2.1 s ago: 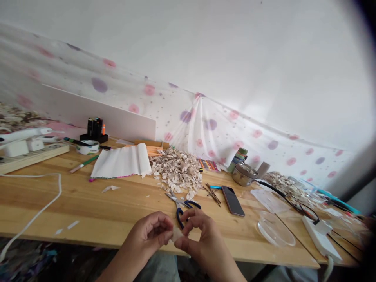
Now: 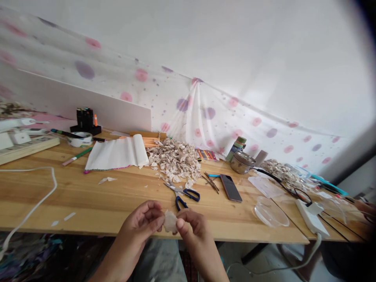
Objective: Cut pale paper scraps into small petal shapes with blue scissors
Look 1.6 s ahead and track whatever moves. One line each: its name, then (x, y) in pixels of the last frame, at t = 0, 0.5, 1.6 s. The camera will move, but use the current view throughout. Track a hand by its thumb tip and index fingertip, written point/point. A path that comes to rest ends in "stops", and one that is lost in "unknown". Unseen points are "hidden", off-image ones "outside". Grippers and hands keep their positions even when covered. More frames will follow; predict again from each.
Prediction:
pale paper scrap: (170, 222) (169, 226) (151, 205)
left hand: (166, 214)/(161, 207) (167, 219)/(165, 209) (154, 207)/(152, 204)
right hand: (175, 219)/(175, 231) (170, 224)/(170, 233) (187, 199)/(186, 195)

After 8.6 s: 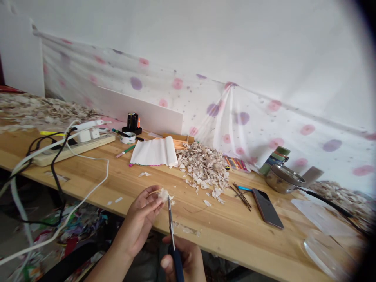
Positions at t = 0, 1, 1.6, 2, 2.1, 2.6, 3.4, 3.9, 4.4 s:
pale paper scrap: (164, 195) (162, 197) (166, 206) (166, 206) (166, 205) (166, 202) (164, 202) (167, 203) (168, 210)
left hand: (163, 197)/(159, 187) (161, 196)/(153, 185) (165, 201)/(160, 189) (166, 201)/(160, 189) (165, 201)/(159, 187) (165, 199)/(160, 186) (164, 199)/(158, 185) (165, 201)/(160, 186) (170, 206)/(166, 190)
right hand: (162, 262)/(166, 243) (160, 275)/(161, 248) (161, 270)/(161, 246) (159, 268)/(162, 245) (158, 267)/(162, 245) (159, 259)/(162, 244) (158, 258)/(161, 249) (161, 268)/(163, 244) (162, 267)/(163, 245)

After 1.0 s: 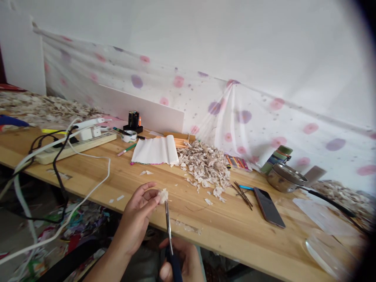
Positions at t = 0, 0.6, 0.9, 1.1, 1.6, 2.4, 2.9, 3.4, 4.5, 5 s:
blue-handled scissors: (170, 243) (173, 243) (172, 243) (172, 243) (172, 241) (172, 243) (174, 244) (174, 243) (175, 241) (181, 238)
pale paper scrap: (163, 196) (168, 204) (168, 204) (168, 203) (168, 200) (166, 200) (169, 201) (170, 209) (167, 208) (169, 211)
left hand: (163, 195)/(155, 184) (166, 200)/(161, 187) (167, 199)/(162, 187) (166, 199)/(160, 186) (167, 198)/(162, 185) (166, 198)/(160, 183) (167, 200)/(162, 184) (171, 205)/(168, 189) (169, 204)/(165, 188) (170, 208)/(167, 190)
right hand: (162, 273)/(163, 246) (163, 268)/(163, 244) (161, 266)/(163, 243) (160, 264)/(164, 243) (161, 257)/(164, 242) (160, 256)/(162, 246) (163, 265)/(165, 242) (164, 265)/(165, 243) (162, 254)/(164, 248) (168, 246)/(170, 241)

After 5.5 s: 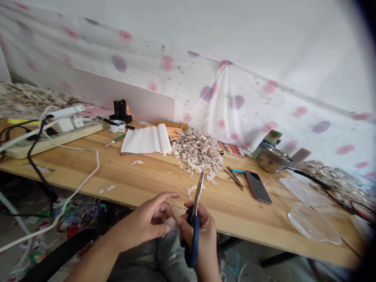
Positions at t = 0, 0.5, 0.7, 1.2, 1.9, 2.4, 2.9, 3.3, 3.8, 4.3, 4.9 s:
blue-handled scissors: (194, 215) (198, 215) (201, 217) (184, 213) (158, 228) (158, 228) (160, 226) (161, 226) (160, 226) (159, 226) (157, 228)
pale paper scrap: (171, 223) (176, 214) (179, 212) (158, 193) (148, 187) stops
left hand: (172, 227)/(180, 198) (174, 211)/(175, 189) (178, 211)/(177, 208) (161, 191)/(158, 196) (152, 188)/(151, 186) (153, 189)/(152, 189) (155, 189)/(154, 187) (155, 189)/(154, 187) (154, 189)/(152, 188) (154, 188)/(152, 188) (154, 189)/(151, 191)
right hand: (174, 218)/(185, 207) (182, 213)/(189, 204) (185, 212)/(193, 204) (176, 222)/(173, 214) (145, 250)/(149, 225) (147, 247)/(152, 224) (148, 244)/(150, 224) (150, 242)/(151, 225) (149, 241)/(149, 227) (147, 239)/(148, 228) (145, 243)/(148, 232)

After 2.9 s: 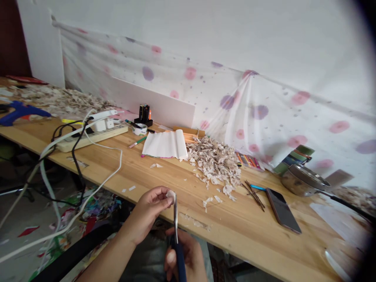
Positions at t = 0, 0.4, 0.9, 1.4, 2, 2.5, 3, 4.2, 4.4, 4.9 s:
blue-handled scissors: (177, 238) (177, 238) (176, 238) (175, 237) (174, 240) (193, 233) (213, 240) (209, 238) (203, 232) (198, 228)
pale paper scrap: (171, 196) (171, 196) (170, 195) (169, 195) (169, 196) (179, 206) (197, 226) (192, 237) (183, 215) (173, 205)
left hand: (175, 198)/(173, 195) (176, 198)/(174, 195) (175, 198)/(172, 196) (174, 197)/(172, 196) (174, 198)/(171, 199) (179, 202)/(179, 205) (198, 225)/(202, 225) (195, 235)/(190, 234) (185, 214)/(180, 212) (173, 204)/(169, 202)
right hand: (166, 256)/(166, 233) (167, 254)/(166, 234) (166, 253)/(165, 236) (165, 251)/(163, 236) (162, 255)/(163, 241) (183, 238)/(180, 226) (200, 228)/(208, 220) (194, 234)/(203, 219) (190, 240)/(193, 225) (188, 240)/(186, 225)

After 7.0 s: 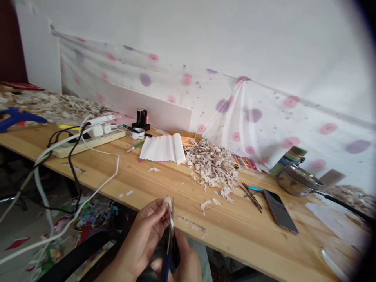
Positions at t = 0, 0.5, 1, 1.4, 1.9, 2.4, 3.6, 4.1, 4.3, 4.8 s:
blue-handled scissors: (171, 239) (172, 240) (172, 240) (172, 240) (172, 239) (177, 239) (210, 243) (211, 241) (211, 238) (176, 240)
pale paper scrap: (168, 203) (170, 204) (169, 204) (169, 203) (168, 203) (167, 203) (191, 229) (193, 241) (188, 226) (170, 204)
left hand: (172, 204)/(168, 203) (174, 206)/(170, 207) (174, 207)/(170, 207) (172, 206)/(169, 207) (169, 206)/(168, 205) (170, 204)/(168, 203) (191, 231)/(190, 229) (192, 238)/(191, 237) (188, 227)/(185, 224) (173, 209)/(170, 207)
right hand: (150, 263)/(162, 232) (152, 260)/(164, 228) (155, 256)/(164, 225) (157, 253)/(165, 226) (160, 256)/(165, 226) (162, 248)/(167, 234) (191, 236)/(200, 227) (192, 236)/(201, 229) (196, 239)/(201, 227) (156, 268)/(168, 230)

